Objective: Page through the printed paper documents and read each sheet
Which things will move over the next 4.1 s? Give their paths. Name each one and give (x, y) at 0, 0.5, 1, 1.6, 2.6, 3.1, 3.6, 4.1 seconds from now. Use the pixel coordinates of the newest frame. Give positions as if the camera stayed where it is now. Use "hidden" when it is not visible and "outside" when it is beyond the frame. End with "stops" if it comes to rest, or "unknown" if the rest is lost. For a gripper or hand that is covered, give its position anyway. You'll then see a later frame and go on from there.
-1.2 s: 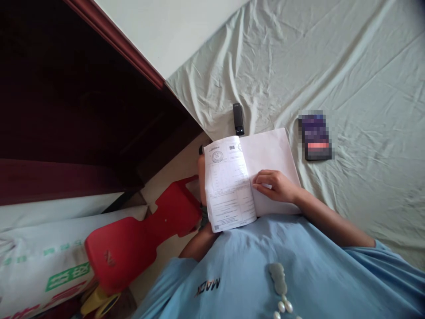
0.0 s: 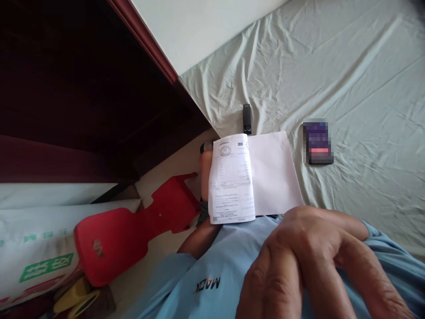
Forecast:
stack of printed paper documents: hidden hidden (245, 171) (261, 170) (255, 174) (256, 175) (259, 175) (260, 175)

